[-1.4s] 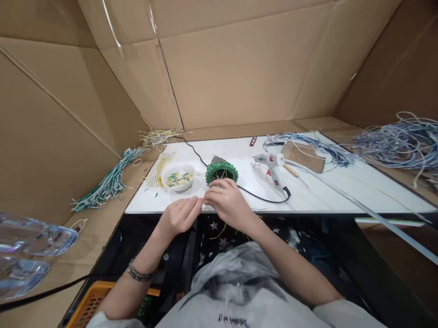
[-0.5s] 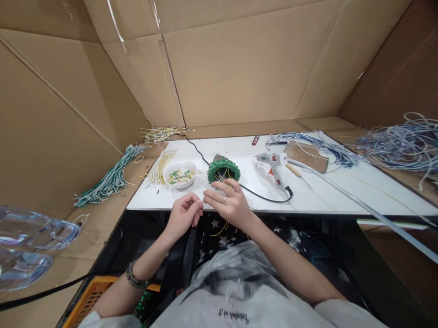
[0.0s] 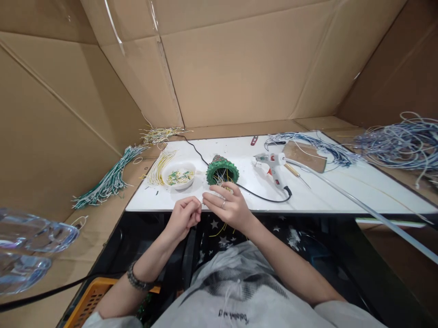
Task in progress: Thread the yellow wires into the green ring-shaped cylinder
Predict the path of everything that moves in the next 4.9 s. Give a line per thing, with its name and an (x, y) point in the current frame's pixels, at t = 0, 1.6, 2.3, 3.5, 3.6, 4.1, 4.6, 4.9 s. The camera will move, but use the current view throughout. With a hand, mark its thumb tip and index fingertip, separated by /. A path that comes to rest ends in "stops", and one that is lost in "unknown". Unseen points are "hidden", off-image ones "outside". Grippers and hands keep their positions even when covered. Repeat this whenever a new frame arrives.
bunch of yellow wires: (227, 227) (227, 227) (227, 227) (227, 227) (227, 227) (233, 205) stops
left hand: (203, 202)/(199, 213) (197, 193)/(188, 202) (198, 193)/(189, 202) (216, 220)/(217, 226) (216, 220)/(222, 221) (226, 217)/(237, 205) (231, 213)/(242, 204) (229, 209)/(239, 205)

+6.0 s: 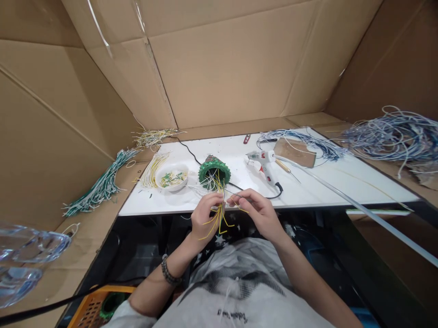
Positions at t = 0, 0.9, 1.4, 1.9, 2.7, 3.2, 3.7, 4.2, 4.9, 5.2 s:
bunch of yellow wires: (221, 204) (222, 201) (219, 201) (203, 189) (192, 177) (196, 171) (199, 173) stops
left hand: (223, 205)/(226, 202) (227, 197)/(231, 191) (227, 192)/(225, 194) (215, 177)/(215, 178) (199, 172)/(198, 173) (206, 174)/(199, 172) (201, 172)/(193, 176) (190, 178)/(190, 182) (155, 172)/(159, 175) (175, 175)/(177, 171)
right hand: (237, 198)/(232, 202) (233, 197)/(226, 199) (229, 196)/(231, 198) (226, 191)/(225, 196) (200, 176)/(192, 173) (203, 176)/(199, 176) (205, 177)/(203, 181) (207, 176)/(204, 182) stops

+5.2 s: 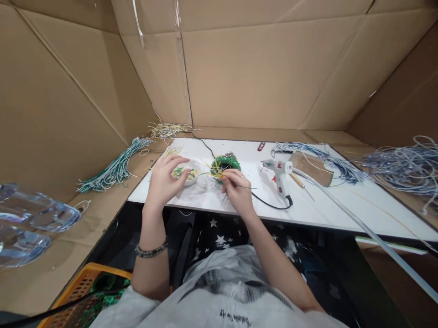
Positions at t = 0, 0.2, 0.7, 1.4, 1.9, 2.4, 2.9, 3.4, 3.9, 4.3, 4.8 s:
left hand: (190, 169)/(192, 165) (196, 173)/(195, 176) (191, 163)/(192, 169) (199, 166)/(202, 159) (206, 170)/(202, 163) (205, 164)/(191, 160) (172, 155)/(160, 157) (186, 160)/(190, 158) (209, 166)/(210, 171) (177, 161)/(183, 163) (180, 158)/(192, 157)

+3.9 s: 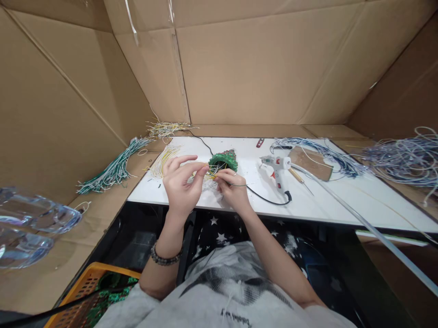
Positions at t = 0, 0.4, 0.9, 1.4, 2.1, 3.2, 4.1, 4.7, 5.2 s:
left hand: (206, 165)/(207, 170) (172, 160)/(179, 162) (176, 157)/(189, 156) (211, 173)/(207, 170) (210, 171)/(209, 175) (197, 166)/(199, 160) (177, 158)/(176, 157) (208, 171)/(206, 174) (184, 164)/(186, 154)

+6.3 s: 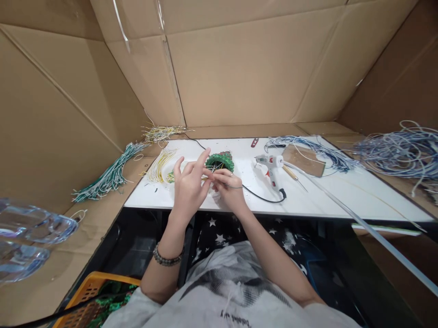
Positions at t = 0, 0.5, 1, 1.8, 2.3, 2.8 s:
left hand: (209, 176)/(214, 148) (182, 161)/(160, 149) (181, 168)/(184, 167) (196, 170)/(193, 160) (213, 175)/(206, 170) (210, 170)/(204, 173)

